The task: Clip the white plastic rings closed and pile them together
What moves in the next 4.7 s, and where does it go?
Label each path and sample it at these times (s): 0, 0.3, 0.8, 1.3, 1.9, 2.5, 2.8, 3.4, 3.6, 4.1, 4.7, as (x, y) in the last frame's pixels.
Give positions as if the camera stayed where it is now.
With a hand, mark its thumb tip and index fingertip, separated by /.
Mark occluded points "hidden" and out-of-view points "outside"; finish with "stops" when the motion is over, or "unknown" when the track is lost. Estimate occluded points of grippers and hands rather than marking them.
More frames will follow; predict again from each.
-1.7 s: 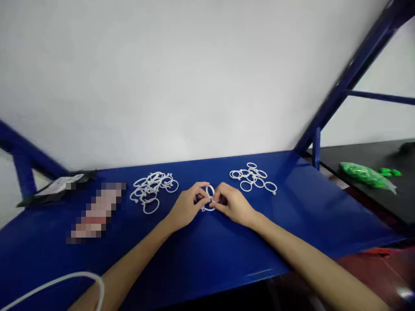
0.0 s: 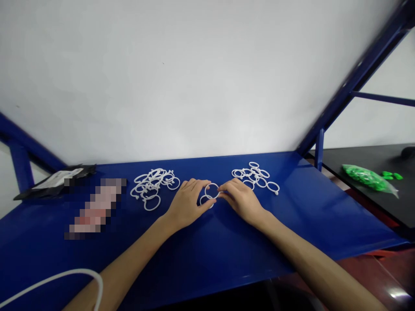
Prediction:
white plastic ring: (212, 190) (211, 192) (213, 199) (247, 169) hidden hidden hidden hidden hidden hidden hidden
white plastic ring: (207, 202) (207, 202) (207, 202) (205, 204) (210, 196) (214, 196) (214, 198) (214, 197) (214, 197) (247, 165) (243, 163)
left hand: (213, 198)/(211, 185) (213, 199)/(213, 184) (218, 205)/(216, 192) (212, 207)/(210, 199) (212, 202)/(214, 187) (213, 203)/(217, 187) (211, 205)/(216, 187) (213, 205)/(218, 188) (214, 206)/(218, 189) (181, 183)/(179, 182) (200, 189)/(205, 189)
right hand: (220, 194)/(217, 193) (219, 195)/(216, 192) (217, 195)/(221, 197) (249, 162)/(251, 166) (218, 192)/(217, 189) (219, 190)/(217, 197) (212, 210)/(212, 198) (215, 204)/(217, 206) (214, 205)/(216, 207) (250, 163)/(250, 164) (231, 178)/(230, 177)

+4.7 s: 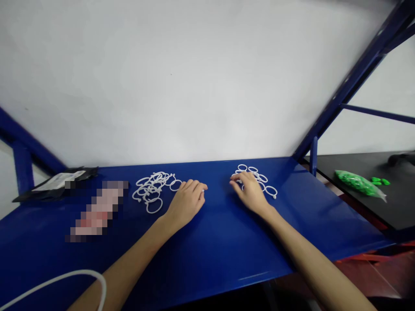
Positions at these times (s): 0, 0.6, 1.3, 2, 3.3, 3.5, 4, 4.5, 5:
white plastic ring: hidden (215, 198) (213, 188) (212, 198) (256, 171) hidden hidden hidden hidden
white plastic ring: (176, 185) (176, 185) (176, 185) (176, 185) (195, 192) (200, 194) (216, 197) (215, 202) (216, 207)
left hand: (202, 191)/(207, 191) (214, 201)/(217, 199) (212, 189)/(209, 189) (217, 205)/(214, 191) (194, 194)/(199, 189) (196, 196)/(204, 192) (216, 198)/(213, 188) (217, 208)/(217, 196) (221, 214)/(216, 207)
right hand: (232, 182)/(231, 181) (218, 200)/(217, 199) (221, 195)/(221, 186) (219, 199)/(217, 195) (254, 167)/(256, 169) (250, 168)/(251, 169) (216, 200)/(215, 199) (220, 201)/(215, 199) (216, 202)/(218, 207)

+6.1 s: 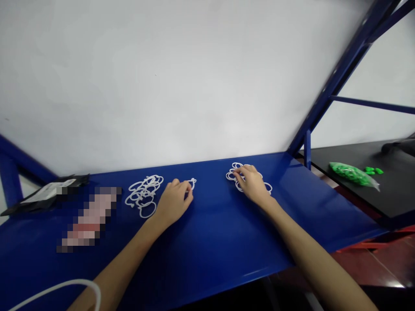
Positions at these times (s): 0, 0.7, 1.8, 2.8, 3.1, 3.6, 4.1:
white plastic ring: (189, 185) (210, 196) (243, 172) hidden hidden hidden hidden
left hand: (189, 191)/(190, 193) (206, 205)/(208, 207) (164, 186)/(162, 185) (204, 201)/(206, 204) (206, 197)/(204, 188) (206, 198)/(203, 197) (206, 201)/(204, 190)
right hand: (235, 173)/(233, 175) (213, 194)/(210, 194) (244, 170)/(242, 171) (212, 194)/(205, 191) (210, 201)/(205, 186) (211, 198)/(206, 184) (213, 195)/(210, 194)

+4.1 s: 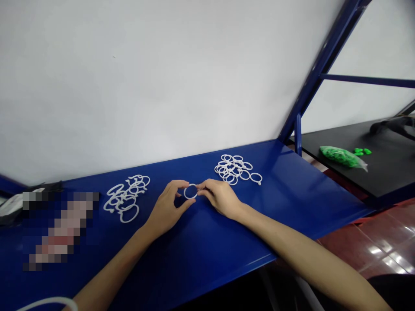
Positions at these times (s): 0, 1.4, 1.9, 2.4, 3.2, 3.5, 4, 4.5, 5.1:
white plastic ring: (191, 191) (193, 202) (213, 179) (240, 163) hidden hidden hidden hidden hidden
white plastic ring: hidden hidden hidden hidden (178, 186) (192, 195) (191, 198) (191, 200) (194, 204)
left hand: (192, 198)/(189, 187) (198, 208)/(197, 196) (189, 196)/(188, 182) (152, 185)/(150, 182) (181, 189)/(181, 184) (193, 196)/(190, 194) (194, 200)/(195, 188) (199, 205)/(194, 194) (203, 213)/(199, 189)
right hand: (198, 191)/(196, 191) (197, 195)/(194, 199) (208, 179)/(208, 182) (241, 162)/(240, 164) (210, 178)/(208, 177) (191, 201)/(194, 198) (196, 195)/(199, 197) (196, 198)/(191, 192) (195, 200)/(196, 206)

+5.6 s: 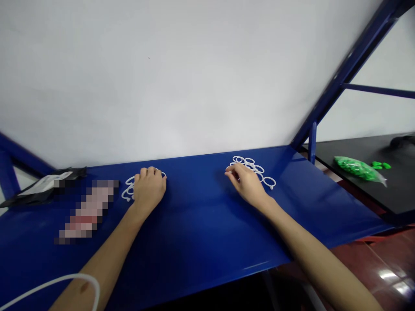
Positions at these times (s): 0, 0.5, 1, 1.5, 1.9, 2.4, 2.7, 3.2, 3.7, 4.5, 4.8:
white plastic ring: (165, 175) (170, 174) (208, 190) (208, 193) (208, 201) (215, 185) (248, 163) hidden hidden hidden hidden
white plastic ring: (153, 173) (153, 173) (153, 173) (153, 173) (153, 173) (153, 173) (153, 173) (159, 173) (214, 195) (210, 197) (211, 193)
left hand: (166, 176)/(163, 175) (173, 176)/(173, 178) (210, 202)/(210, 206) (210, 200)/(209, 194) (213, 206)/(210, 194) (203, 194)/(201, 181) (162, 177)/(157, 173) (163, 175)/(161, 177) (214, 205)/(213, 206) (209, 205)/(212, 209) (204, 198)/(210, 198)
right hand: (228, 173)/(226, 172) (257, 164)/(259, 167) (209, 188)/(206, 182) (211, 187)/(213, 190) (210, 193)/(211, 195) (217, 181)/(219, 183) (248, 159)/(249, 161) (247, 161)/(248, 162) (213, 187)/(207, 186) (212, 190)/(212, 194) (214, 187)/(214, 191)

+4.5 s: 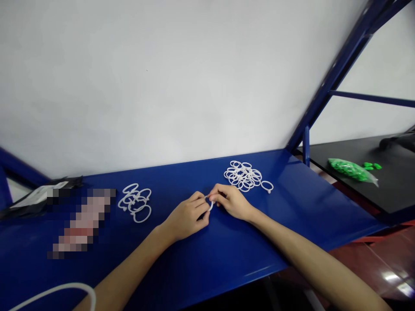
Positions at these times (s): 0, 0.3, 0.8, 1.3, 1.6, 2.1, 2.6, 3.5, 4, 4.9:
white plastic ring: (207, 203) (209, 199) (247, 164) hidden hidden hidden hidden hidden hidden hidden
white plastic ring: hidden hidden hidden hidden hidden (189, 203) (192, 197) (202, 206) (221, 174) (221, 172)
white plastic ring: (130, 188) (130, 188) (130, 188) (130, 188) (130, 188) (130, 188) (130, 188) (130, 188) (151, 194) (188, 205)
left hand: (208, 211)/(211, 215) (202, 204)/(208, 204) (145, 199)/(157, 191) (147, 197)/(155, 197) (147, 205)/(156, 201) (187, 195)/(183, 198) (188, 196)/(184, 204) (205, 213)/(204, 199) (145, 180)/(141, 176) (192, 206)/(198, 204)
right hand: (210, 197)/(210, 200) (212, 193)/(212, 197) (246, 160)/(245, 164) (237, 164)/(239, 167) (236, 165)/(239, 166) (200, 217)/(197, 203) (198, 219)/(198, 200) (208, 201)/(208, 207) (225, 173)/(226, 174) (205, 205)/(203, 203)

